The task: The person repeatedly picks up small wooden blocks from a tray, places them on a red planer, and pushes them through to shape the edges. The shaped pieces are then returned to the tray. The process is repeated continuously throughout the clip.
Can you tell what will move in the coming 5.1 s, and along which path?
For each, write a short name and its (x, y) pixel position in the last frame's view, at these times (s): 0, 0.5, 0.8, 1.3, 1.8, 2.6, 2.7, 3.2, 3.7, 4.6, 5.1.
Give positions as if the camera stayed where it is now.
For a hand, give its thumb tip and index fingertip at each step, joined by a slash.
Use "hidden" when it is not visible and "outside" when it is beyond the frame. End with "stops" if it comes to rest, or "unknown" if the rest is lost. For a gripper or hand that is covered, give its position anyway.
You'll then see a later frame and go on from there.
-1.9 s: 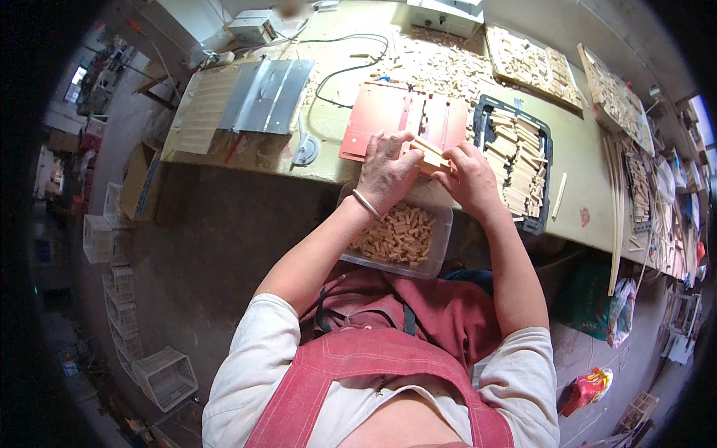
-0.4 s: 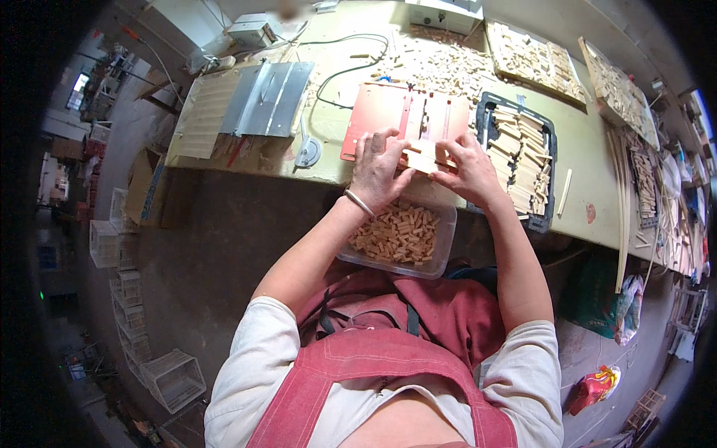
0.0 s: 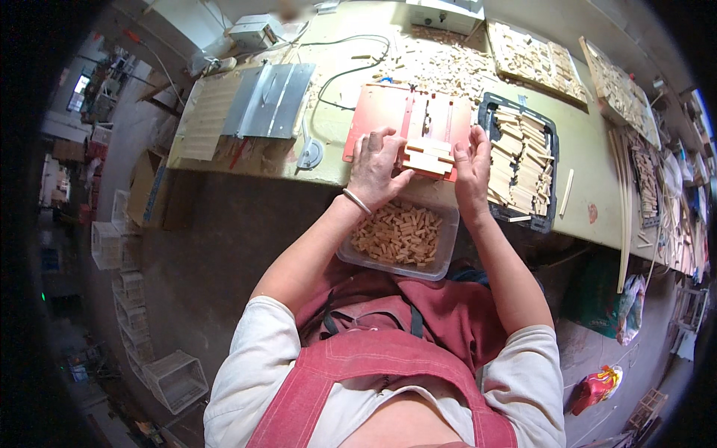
bunch of short wooden strips: (428, 157) (425, 155) (427, 155) (427, 156) (425, 155) (426, 155) (426, 155) (423, 153) (422, 153) (426, 135) (429, 120)
left hand: (407, 172)/(403, 141) (407, 166)/(403, 134) (407, 166)/(408, 130) (407, 168)/(411, 137) (407, 168)/(411, 137) (405, 166)/(411, 136) (404, 167)/(410, 136) (405, 167)/(409, 136) (404, 164)/(409, 134) (411, 150)/(412, 117) (415, 139)/(415, 108)
right hand: (457, 143)/(472, 126) (451, 132)/(458, 117) (449, 129)/(452, 115) (469, 150)/(461, 141) (444, 164)/(446, 161) (446, 175)/(453, 172) (444, 175)/(453, 163) (437, 170)/(438, 140) (435, 170)/(436, 140) (439, 149)/(440, 127) (440, 137)/(441, 112)

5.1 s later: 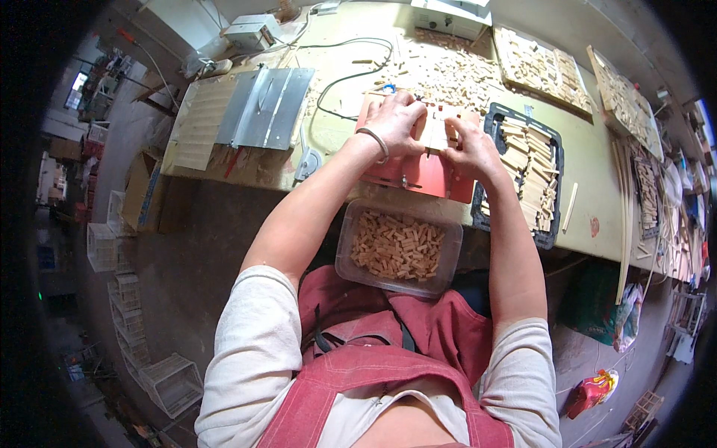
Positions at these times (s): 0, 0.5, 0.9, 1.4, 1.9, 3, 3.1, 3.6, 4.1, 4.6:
bunch of short wooden strips: (434, 132) (431, 171) (422, 170) (425, 171) (427, 161) (431, 131) (430, 133) (424, 171) hidden hidden
left hand: (420, 152)/(419, 119) (411, 200)/(413, 161) (411, 187)/(413, 153) (416, 187)/(415, 152) (414, 178)/(416, 143) (423, 151)/(419, 116) (424, 152)/(418, 117) (420, 188)/(413, 150) (384, 247)/(397, 223) (349, 273)/(340, 245)
right hand: (445, 150)/(447, 123) (450, 177)/(453, 148) (428, 185)/(431, 158) (435, 188)/(440, 170) (438, 178)/(439, 154) (440, 149)/(444, 127) (440, 149)/(444, 128) (435, 184)/(442, 162) (534, 138)/(550, 133) (559, 223)/(563, 223)

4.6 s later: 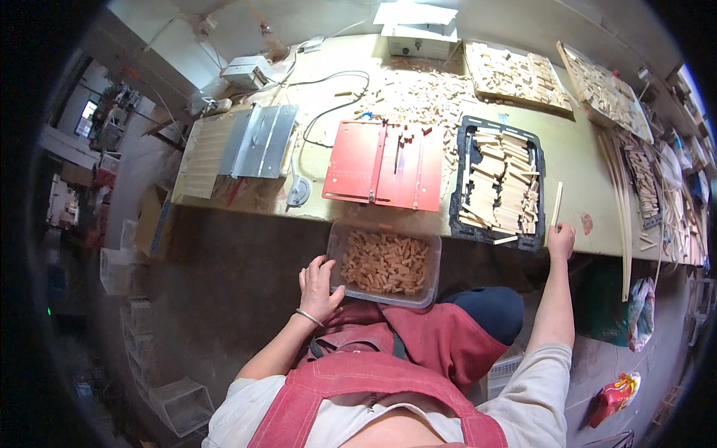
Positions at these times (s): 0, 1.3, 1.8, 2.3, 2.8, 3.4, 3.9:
long thin wooden stick: (557, 206) (470, 128) (512, 172) (548, 196) (557, 212) stops
left hand: (341, 288)/(331, 261) (340, 219)/(342, 215) (339, 228)/(342, 225) (332, 200)/(334, 199) (321, 253)/(321, 248) (324, 257)/(323, 250) (329, 262)/(328, 256)
right hand: (553, 226)/(557, 226) (496, 152)/(497, 152) (529, 203)/(531, 201) (556, 223)/(554, 224) (560, 233)/(567, 229) (505, 238)/(508, 238) (523, 178)/(523, 165)

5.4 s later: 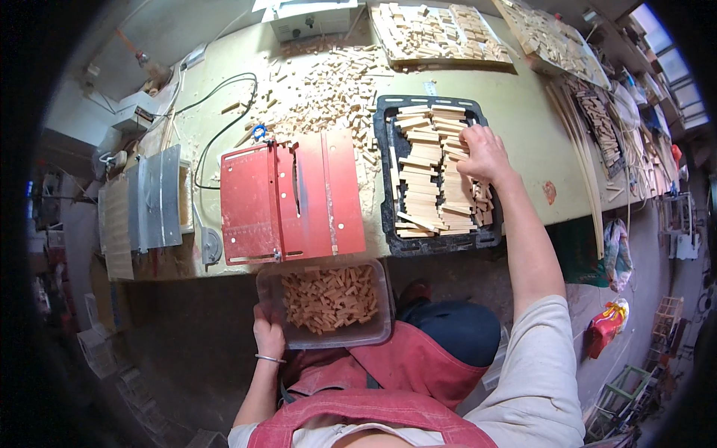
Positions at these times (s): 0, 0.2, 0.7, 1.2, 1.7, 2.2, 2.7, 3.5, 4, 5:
bunch of short wooden strips: (457, 147) (456, 148) (456, 148) (456, 149) (343, 237) (313, 231) stops
single short wooden strip: hidden hidden hidden hidden hidden hidden hidden (472, 201) (324, 206) (316, 216)
left hand: (273, 311)/(270, 303) (273, 311)/(270, 304) (273, 310)/(270, 302) (273, 310)/(269, 301) (264, 307)/(244, 291) (276, 313)/(252, 288) (288, 315)/(271, 294) (287, 314)/(275, 294) (302, 260)/(276, 223) (304, 240)/(295, 217)
right hand: (465, 161)/(465, 144) (466, 161)/(466, 143) (465, 159)/(461, 143) (468, 159)/(467, 148) (362, 236)/(360, 231) (426, 190)/(427, 183) (437, 212)/(438, 208) (475, 205)/(474, 202) (345, 206)/(346, 206) (336, 221)/(342, 221)

